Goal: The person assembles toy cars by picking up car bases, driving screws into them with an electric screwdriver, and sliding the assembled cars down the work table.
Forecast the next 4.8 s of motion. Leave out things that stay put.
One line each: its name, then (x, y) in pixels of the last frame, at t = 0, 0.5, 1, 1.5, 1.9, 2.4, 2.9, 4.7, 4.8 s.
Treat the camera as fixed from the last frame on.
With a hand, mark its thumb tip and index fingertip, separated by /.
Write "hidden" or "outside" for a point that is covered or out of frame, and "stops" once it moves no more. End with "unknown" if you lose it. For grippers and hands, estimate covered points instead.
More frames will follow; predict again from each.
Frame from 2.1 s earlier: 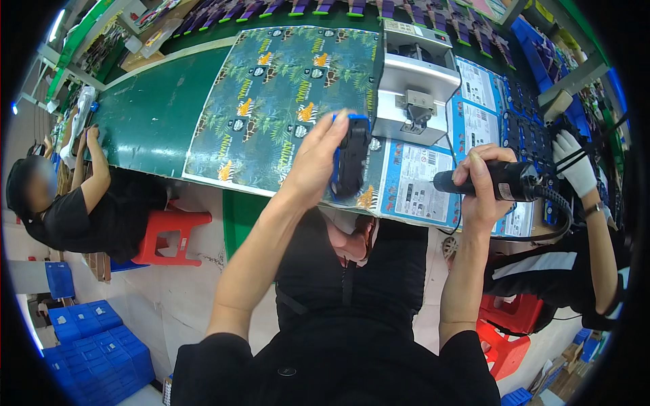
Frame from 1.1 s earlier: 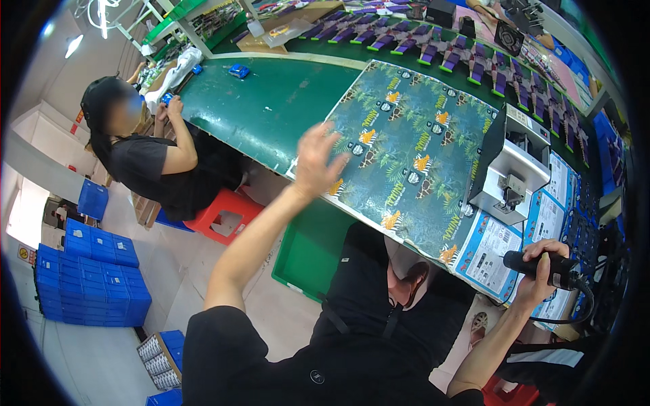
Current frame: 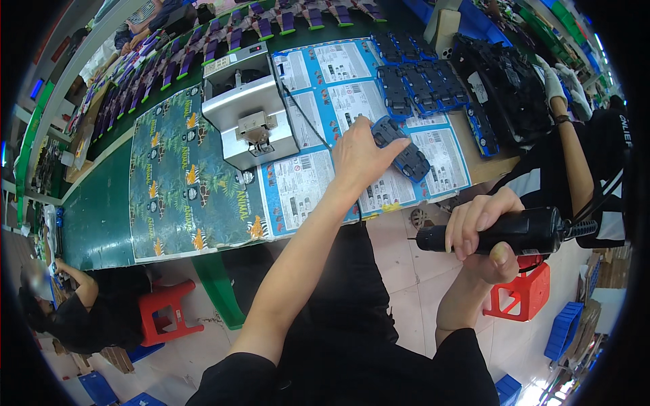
black electric screwdriver: (498, 233) (394, 173) (217, 101) (199, 180) (205, 185) (213, 192) (247, 102) (202, 215) (204, 219)
blue toy car: (400, 149) (222, 219) (205, 219) (202, 223) (196, 226) (194, 227) (185, 210) (178, 215) (181, 214)
left hand: (401, 145)/(369, 138) (209, 194)/(239, 188) (228, 191)/(238, 185) (244, 193)/(252, 187) (248, 195)/(253, 190) (250, 196)/(255, 189) (207, 193)/(211, 178) (210, 187)/(220, 175) (204, 184)/(220, 175)
right hand: (500, 259)/(489, 218) (433, 166)/(408, 135) (186, 106)/(202, 102) (190, 164)/(196, 146) (197, 176)/(201, 164) (201, 205)/(217, 175) (232, 78)/(235, 81) (193, 235)/(205, 208) (196, 236)/(206, 208)

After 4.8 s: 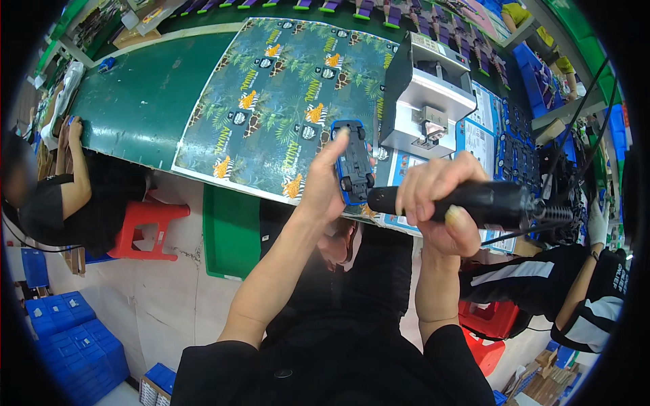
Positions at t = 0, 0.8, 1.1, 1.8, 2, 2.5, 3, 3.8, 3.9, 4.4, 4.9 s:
black electric screwdriver: (457, 203) (482, 208) (494, 232) (525, 284) (519, 278) (528, 213) (508, 127) (474, 160) (465, 162) (485, 168) (484, 167)
blue toy car: (352, 162) (148, 98) (73, 92) stops
blue toy car: hidden hidden hidden hidden (504, 173) (380, 170) (364, 176) (373, 185) (368, 185) (386, 184) (375, 185)
left hand: (345, 136)/(359, 135) (191, 146)/(167, 102) (304, 171)/(300, 138) (508, 161)/(491, 149) (509, 170)/(500, 143) (392, 148)/(392, 150) (375, 156)/(374, 153) (390, 172)/(390, 162) (387, 173)/(386, 162) (399, 175)/(396, 164) (395, 173)/(394, 165)
right hand: (447, 216)/(443, 188) (478, 200)/(477, 191) (489, 224)/(490, 211) (509, 302)/(504, 289) (533, 286)/(524, 269) (558, 219)/(543, 207) (502, 99)/(497, 100) (504, 148)/(482, 133) (474, 153)/(470, 143) (550, 187)/(527, 153) (518, 172)/(502, 142)

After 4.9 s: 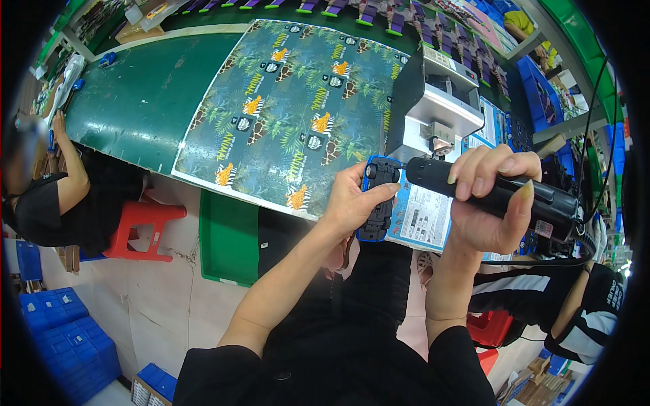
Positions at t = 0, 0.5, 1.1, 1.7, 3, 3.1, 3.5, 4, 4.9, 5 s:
black electric screwdriver: (493, 191) (461, 184) (508, 160) (513, 141) (466, 224) (469, 232) (493, 237) (500, 258) (515, 295) (515, 294)
blue toy car: (378, 198) (383, 198) (345, 171) (348, 169) (361, 165) (355, 166) (283, 121) (84, 97) stops
left hand: (398, 187)/(397, 178) (406, 190)/(401, 179) (359, 167)/(351, 140) (373, 167)/(362, 142) (381, 163)/(374, 147) (374, 155)/(371, 146) (294, 155)/(292, 108) (341, 201)/(348, 171) (514, 222)/(508, 202) (505, 225)/(500, 201)
right hand: (525, 196)/(510, 166) (491, 181)/(482, 177) (533, 149)/(522, 142) (501, 115)/(496, 121) (449, 233)/(444, 205) (457, 247)/(452, 214) (505, 236)/(499, 224) (499, 254)/(493, 242) (518, 306)/(512, 282) (520, 303)/(514, 280)

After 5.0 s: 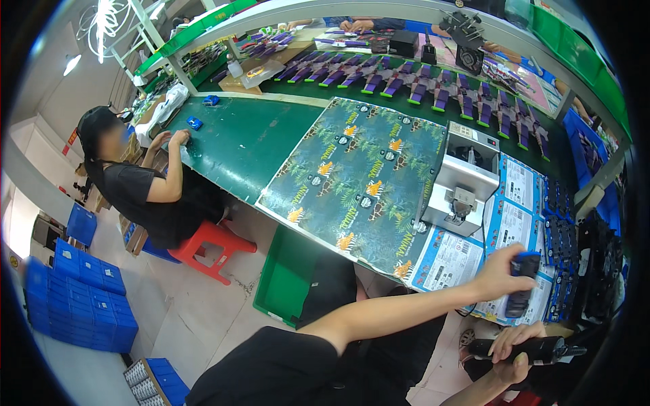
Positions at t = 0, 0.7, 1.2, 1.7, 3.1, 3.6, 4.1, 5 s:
black electric screwdriver: (520, 350) (506, 195) (483, 226) (457, 221) (452, 220) (480, 197) (499, 179) (450, 240)
blue toy car: (521, 283) (399, 236) (399, 237) (400, 240) (414, 230) (411, 219) (405, 218) (382, 221)
left hand: (528, 286)/(527, 262) (409, 218)/(410, 214) (411, 223)/(413, 215) (413, 230)/(415, 219) (423, 230)/(422, 222) (412, 220)/(409, 198) (416, 218)/(413, 202) (399, 224)/(396, 206)
right hand: (521, 358)/(523, 337) (484, 171)/(490, 179) (509, 214)/(494, 203) (454, 209)/(452, 202) (491, 208)/(482, 211) unknown

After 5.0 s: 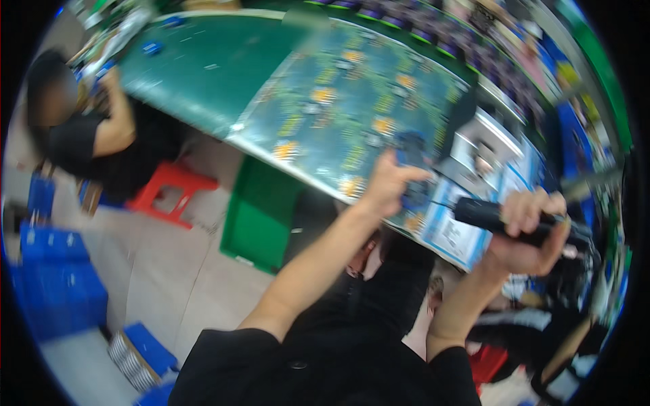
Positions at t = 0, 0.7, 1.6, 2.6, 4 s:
black electric screwdriver: (513, 221) (525, 234) (550, 190) (510, 234) (516, 244)
blue toy car: (412, 171) (420, 179) (419, 181) (425, 178) (396, 140)
left hand: (433, 179)/(429, 157) (439, 185)/(439, 161) (436, 188)/(437, 162) (441, 184)/(442, 167) (405, 169)/(416, 130)
right hand: (567, 233)/(553, 217) (539, 236)/(535, 220) (550, 168)/(547, 176) (499, 240)/(499, 226) (506, 227)/(513, 228)

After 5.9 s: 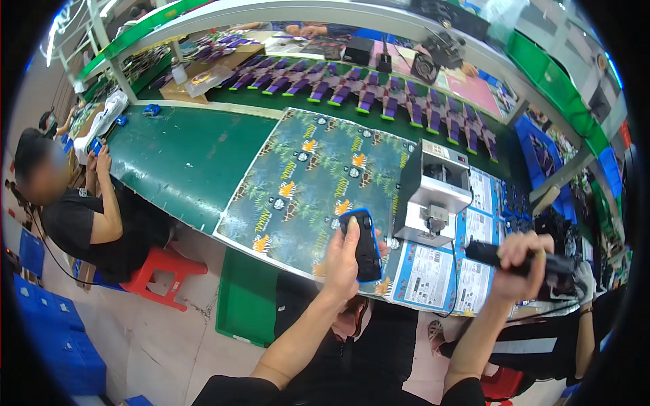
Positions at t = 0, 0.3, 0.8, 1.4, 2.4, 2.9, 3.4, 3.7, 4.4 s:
black electric screwdriver: (520, 261) (480, 210) (479, 211) (479, 248) (442, 255) (478, 239) (484, 224) (477, 201) (436, 273)
blue toy car: (362, 245) (359, 255) (357, 259) (362, 258) (386, 263) (367, 243) (356, 247) (356, 250) (352, 247)
left hand: (366, 228)/(373, 225) (363, 236)/(367, 234) (365, 243)/(366, 238) (369, 246)/(370, 235) (397, 262)/(391, 237) (378, 235)/(375, 215) (366, 242)/(362, 227) (370, 253)/(364, 230) (363, 246)/(359, 224)
right hand: (539, 259)/(533, 252) (470, 191)/(476, 193) (470, 191)/(472, 193) (502, 236)/(491, 229) (452, 249)/(449, 252) (515, 242)/(501, 216) (476, 204)/(477, 205) (457, 180)/(461, 188) (441, 270)/(435, 257)

